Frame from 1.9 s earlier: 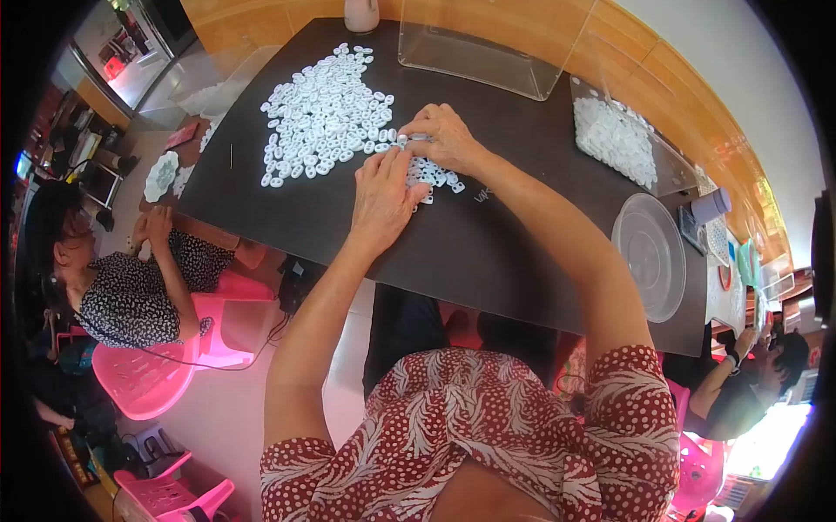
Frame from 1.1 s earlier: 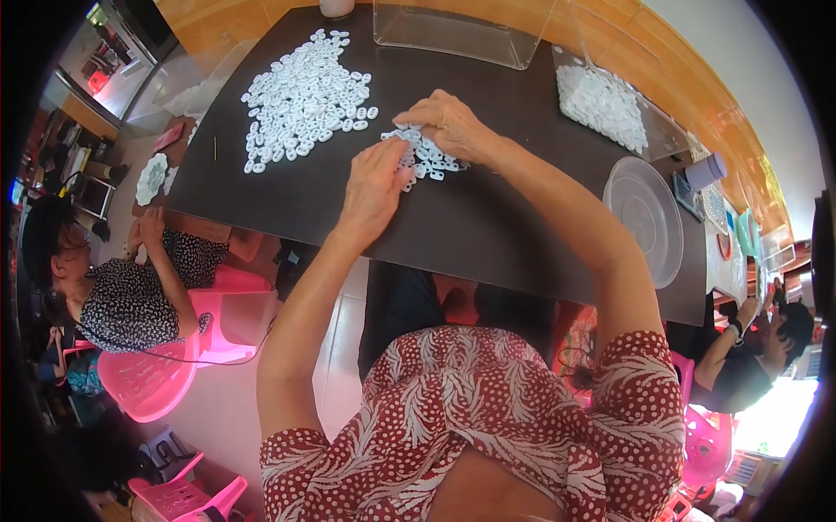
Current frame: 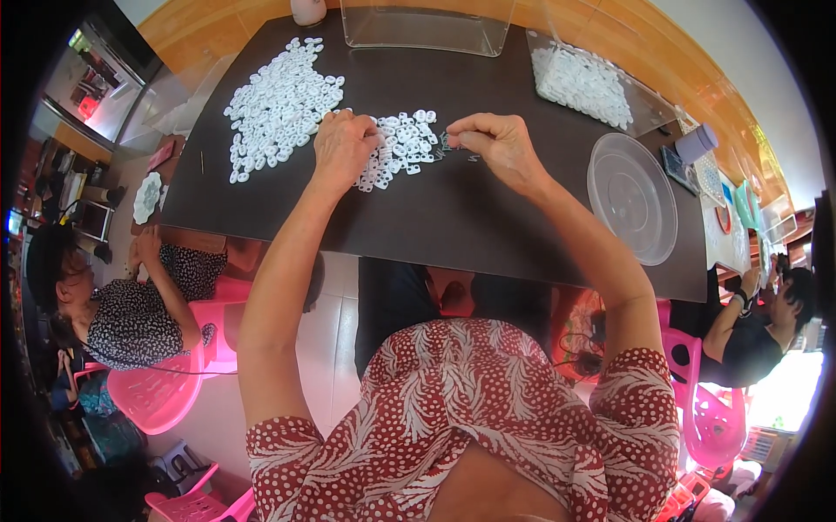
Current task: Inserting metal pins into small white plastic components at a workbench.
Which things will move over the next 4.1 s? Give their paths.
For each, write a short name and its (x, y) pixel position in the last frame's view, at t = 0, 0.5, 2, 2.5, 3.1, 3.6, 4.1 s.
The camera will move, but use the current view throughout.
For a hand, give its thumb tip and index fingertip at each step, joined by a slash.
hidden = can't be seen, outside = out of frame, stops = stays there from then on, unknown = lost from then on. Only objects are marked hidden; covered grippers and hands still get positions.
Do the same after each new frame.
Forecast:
left hand: (368, 140)/(370, 131) (353, 175)/(346, 173) (409, 208)/(408, 198) (404, 198)/(407, 192) (404, 198)/(404, 195) (413, 202)/(413, 190) (404, 204)/(406, 197)
right hand: (463, 135)/(452, 132) (477, 156)/(467, 152) (481, 173)/(471, 170) (465, 183)/(469, 181) (435, 206)/(431, 197) stops

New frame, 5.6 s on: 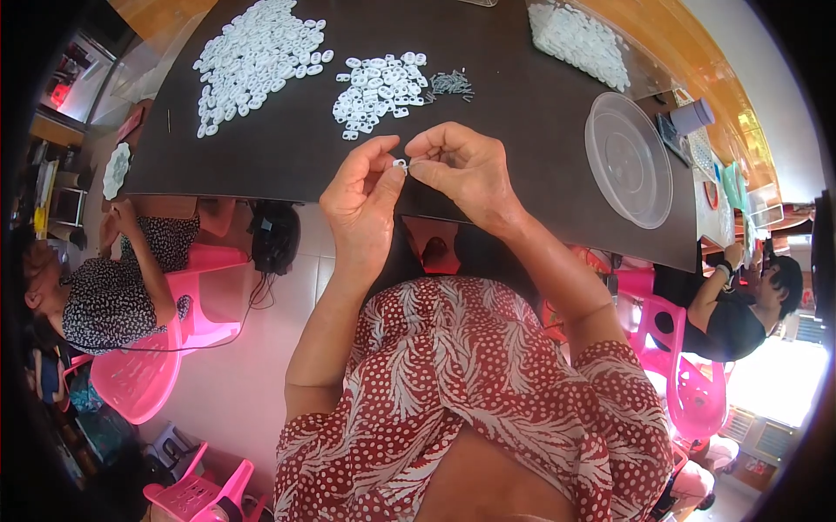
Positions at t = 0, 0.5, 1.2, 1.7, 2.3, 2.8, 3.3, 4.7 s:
small white rectangular plastic piece: (400, 164) (396, 162) (397, 166) (394, 150) (395, 153) (402, 150) (412, 159) (424, 174)
small metal pin: (408, 163) (401, 164) (404, 166) (404, 147) (405, 151) (412, 147) (417, 155) hidden
white oval plastic piece: (421, 59) (421, 59) (421, 59) (421, 59) (422, 63) (429, 142) hidden (430, 168)
left hand: (400, 170)/(392, 143) (397, 165)/(384, 140) (397, 167)/(387, 144) (395, 150)/(392, 135) (395, 154)/(392, 139) (404, 154)/(400, 137) (411, 160)/(408, 145) (408, 160)/(409, 152)
right hand: (416, 166)/(413, 149) (408, 169)/(407, 161) (412, 166)/(410, 155) (432, 56)/(427, 50) (427, 67)/(429, 61) (435, 141)/(424, 130) unknown

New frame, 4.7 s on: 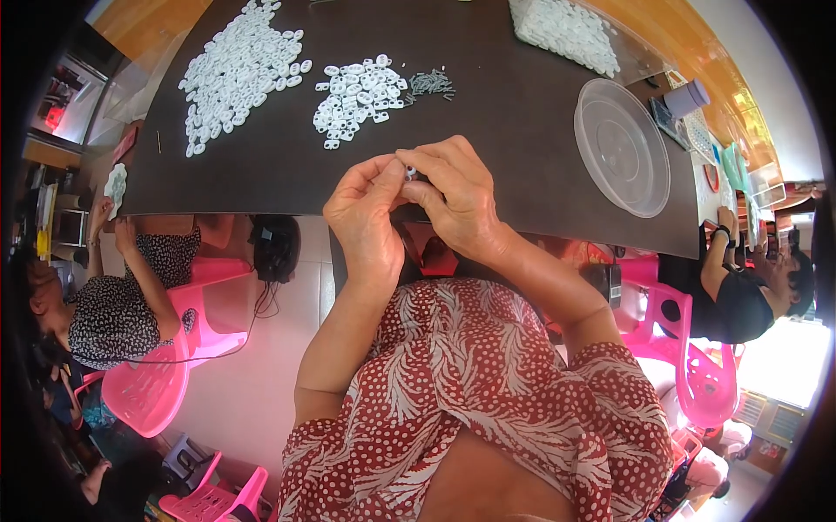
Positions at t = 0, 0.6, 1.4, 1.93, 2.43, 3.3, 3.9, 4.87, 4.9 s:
small white rectangular plastic piece: (408, 177) (409, 175) (410, 180) (407, 189) (403, 192) (395, 198) (404, 209) (400, 221) (400, 221)
white oval plastic piece: (410, 172) (406, 165) (407, 170) (403, 181) (398, 187) (391, 189) (404, 200) (400, 213) (400, 213)
left hand: (390, 165)/(391, 157) (397, 172)/(397, 150) (390, 175)/(392, 159) (386, 188)/(393, 173) (384, 197)/(388, 192) (381, 198)/(379, 173) (389, 209)/(393, 187) (381, 225)/(393, 204) (381, 224)/(393, 204)
right hand: (411, 185)/(408, 154) (416, 181)/(419, 155) (410, 187)/(417, 158) (406, 195)/(414, 170) (398, 193)/(403, 175) (393, 206)/(401, 169) (396, 218)/(407, 183) (394, 233)/(404, 195) (394, 234)/(404, 195)

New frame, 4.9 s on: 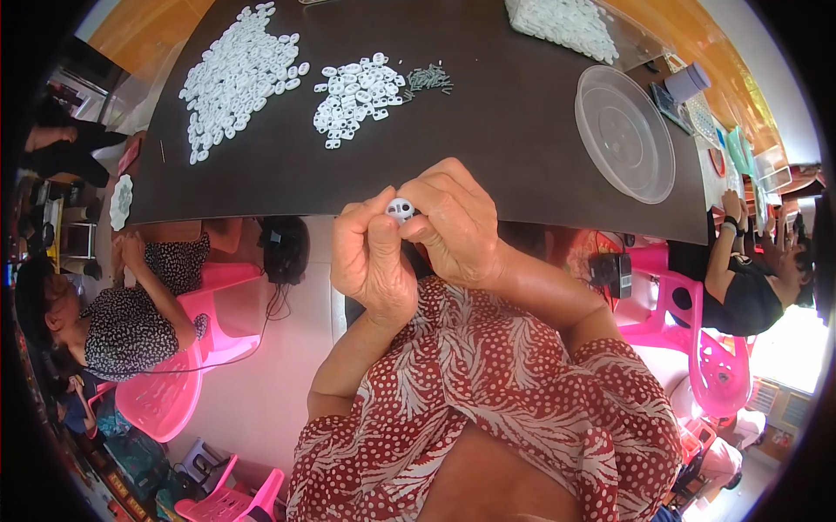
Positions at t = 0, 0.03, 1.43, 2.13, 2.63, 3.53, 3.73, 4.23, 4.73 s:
small white rectangular plastic piece: (401, 215) (401, 216) (442, 143) hidden hidden hidden hidden hidden hidden
white oval plastic piece: (400, 207) (400, 208) (442, 142) hidden hidden hidden hidden hidden hidden
small metal pin: hidden hidden hidden hidden hidden (437, 140) (436, 142) (415, 154) (407, 160)
left hand: (382, 220)/(394, 199) (382, 220)/(394, 200) (393, 169)/(384, 142) (403, 110)/(404, 105) (411, 112)/(413, 108) (329, 143)/(329, 139) (329, 146)/(328, 138) (371, 153)/(372, 149) (381, 156)/(389, 156)
right hand: (395, 228)/(404, 190) (395, 228)/(404, 190) (454, 149)/(457, 139) outside (475, 77)/(473, 69) (444, 143)/(446, 139) (444, 145)/(445, 142) (426, 151)/(424, 152) (419, 157)/(415, 158)

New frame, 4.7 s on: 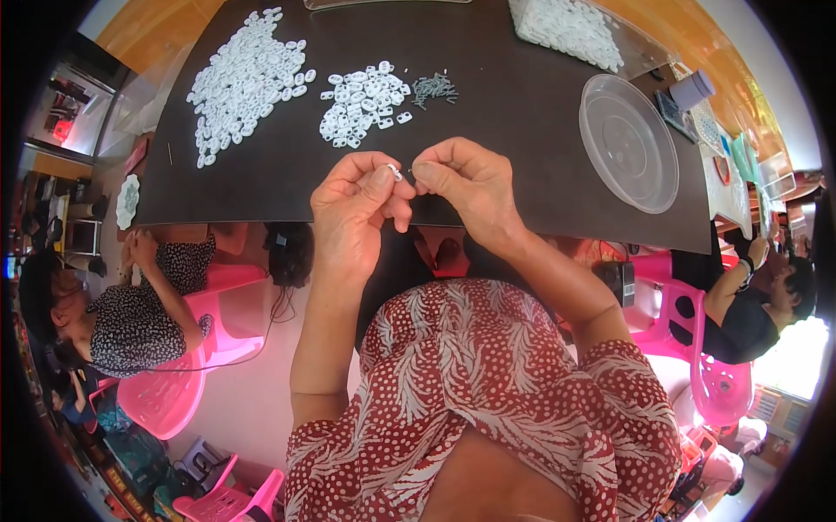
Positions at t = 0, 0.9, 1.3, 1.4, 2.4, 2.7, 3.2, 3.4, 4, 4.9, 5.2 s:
small white rectangular plastic piece: (395, 172) (393, 179) (391, 181) (391, 182) (396, 184) (387, 162) (387, 157) (386, 157) (388, 160) (400, 173) (400, 173)
small metal pin: (411, 170) (403, 179) (403, 182) (402, 182) (402, 183) (394, 162) (397, 156) (397, 155) (394, 154) hidden hidden
white oval plastic piece: (384, 67) (384, 67) (384, 67) (384, 67) (384, 67) (384, 67) (387, 69) (387, 69) (403, 136) (402, 162) (403, 167)
left hand: (386, 166)/(393, 166) (389, 180)/(392, 175) (390, 183)/(393, 178) (391, 183)/(394, 179) (400, 184)/(403, 185) (384, 163)/(389, 160) (383, 157)/(388, 153) (384, 158)/(388, 154) (384, 160)/(384, 148) (400, 176)/(391, 152) (401, 176)/(395, 152)
right hand: (423, 167)/(420, 168) (417, 175)/(415, 175) (415, 180)/(414, 180) (416, 179)/(414, 179) (413, 184)/(416, 189) (406, 155)/(407, 157) (392, 65)/(385, 63) (394, 67)/(395, 64) (413, 134)/(405, 127) (416, 158)/(410, 150) (418, 165)/(411, 159)

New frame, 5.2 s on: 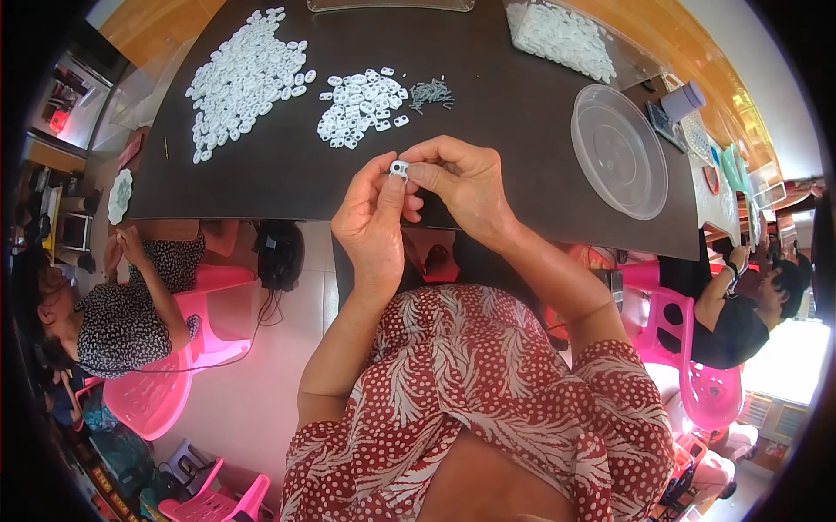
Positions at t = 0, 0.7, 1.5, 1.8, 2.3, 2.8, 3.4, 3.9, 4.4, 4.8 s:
small white rectangular plastic piece: (397, 175) (407, 181) (402, 196) (400, 194) (408, 193) (411, 187) outside hidden hidden hidden
white oval plastic piece: (400, 168) (403, 172) (399, 188) (398, 183) (407, 185) (410, 181) outside hidden hidden hidden
left hand: (398, 178)/(393, 154) (392, 179)/(393, 160) (383, 195)/(389, 178) (379, 194)/(385, 173) (390, 195)/(398, 179) (393, 186)/(398, 171) (391, 131)/(398, 122) (399, 138)/(409, 132) (413, 145)/(420, 137) (408, 143)/(414, 138)
right hand: (415, 167)/(408, 162) (410, 191)/(409, 165) (406, 199)/(407, 175) (401, 201)/(407, 174) (408, 194)/(414, 174) (413, 192)/(420, 176) (599, 2)/outside (581, 2)/outside (450, 110)/(455, 107) (441, 118)/(451, 118)

